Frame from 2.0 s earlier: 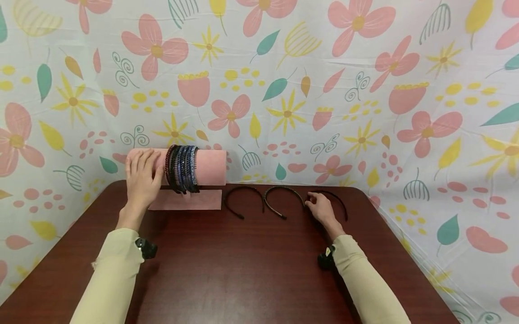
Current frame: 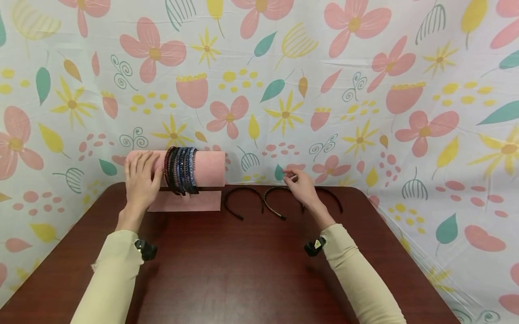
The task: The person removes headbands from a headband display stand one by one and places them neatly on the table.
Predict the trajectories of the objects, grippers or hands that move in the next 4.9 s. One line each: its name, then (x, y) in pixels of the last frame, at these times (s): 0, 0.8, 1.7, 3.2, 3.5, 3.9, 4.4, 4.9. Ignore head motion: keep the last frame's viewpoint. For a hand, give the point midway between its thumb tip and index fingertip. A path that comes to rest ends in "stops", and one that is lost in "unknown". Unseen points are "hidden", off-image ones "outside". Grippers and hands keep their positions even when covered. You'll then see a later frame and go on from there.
light blue beaded headband: (194, 168) (194, 168) (194, 168) (194, 168) (193, 168) (194, 167) (205, 166) (217, 164)
right hand: (292, 175) (257, 168) (224, 168) (201, 167) (198, 167) (203, 166) (212, 167) (225, 167)

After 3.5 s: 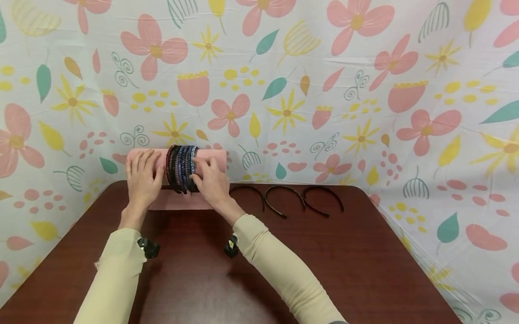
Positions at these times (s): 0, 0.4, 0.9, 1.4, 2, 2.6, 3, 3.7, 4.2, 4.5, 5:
light blue beaded headband: (195, 167) (195, 166) (206, 164) (219, 163) (231, 162) (247, 158) (269, 161) (302, 171) (328, 176) (337, 181) (355, 191)
right hand: (200, 166) (205, 165) (214, 166) (227, 166) (241, 165) (252, 167) (269, 167) (303, 176) (326, 181) (334, 184) (351, 191)

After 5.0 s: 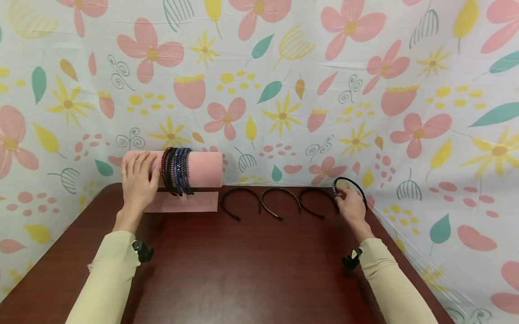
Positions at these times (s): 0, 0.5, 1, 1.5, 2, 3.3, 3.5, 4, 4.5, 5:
light blue beaded headband: (349, 193) (355, 201) (354, 203) stops
right hand: (346, 193) (351, 199) (349, 202) (349, 204) (347, 204) (326, 184) (320, 182) (301, 180) (283, 179) (263, 175)

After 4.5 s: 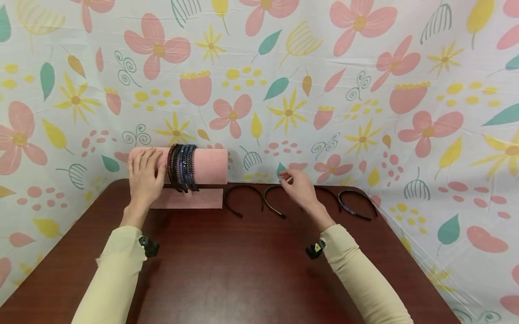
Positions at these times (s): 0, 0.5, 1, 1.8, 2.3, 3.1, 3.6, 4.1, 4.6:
dark teal beaded headband: (191, 167) (191, 167) (191, 167) (191, 167) (191, 167) (191, 165) (201, 163) (210, 162) (223, 161)
right hand: (288, 177) (269, 172) (253, 171) (225, 173) (213, 170) (197, 165) (204, 163) (213, 164) (222, 166)

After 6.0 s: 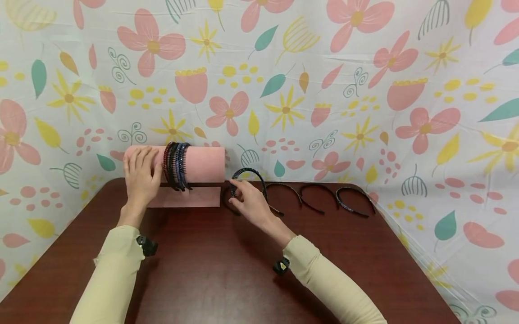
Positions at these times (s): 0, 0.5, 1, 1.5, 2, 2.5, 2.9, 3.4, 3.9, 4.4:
dark teal beaded headband: (248, 184) (254, 203) (253, 218) (252, 225) (250, 229) (250, 230) stops
right hand: (238, 189) (240, 206) (238, 219) (236, 225) (236, 227) (236, 230) (238, 229) (237, 230) (237, 218) (229, 206)

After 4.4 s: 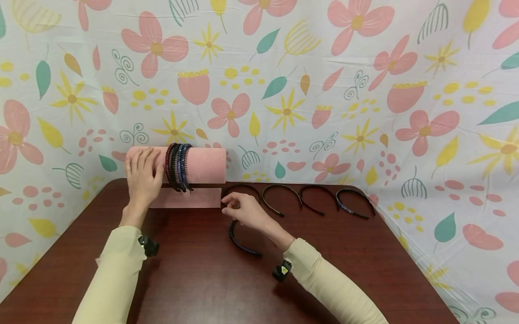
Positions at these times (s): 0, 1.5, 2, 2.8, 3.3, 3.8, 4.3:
royal blue beaded headband: (184, 167) (184, 167) (184, 167) (183, 165) (186, 163) (199, 160) (221, 159)
right hand: (230, 206) (208, 181) (200, 167) (188, 165) (192, 161) (204, 160) (217, 161)

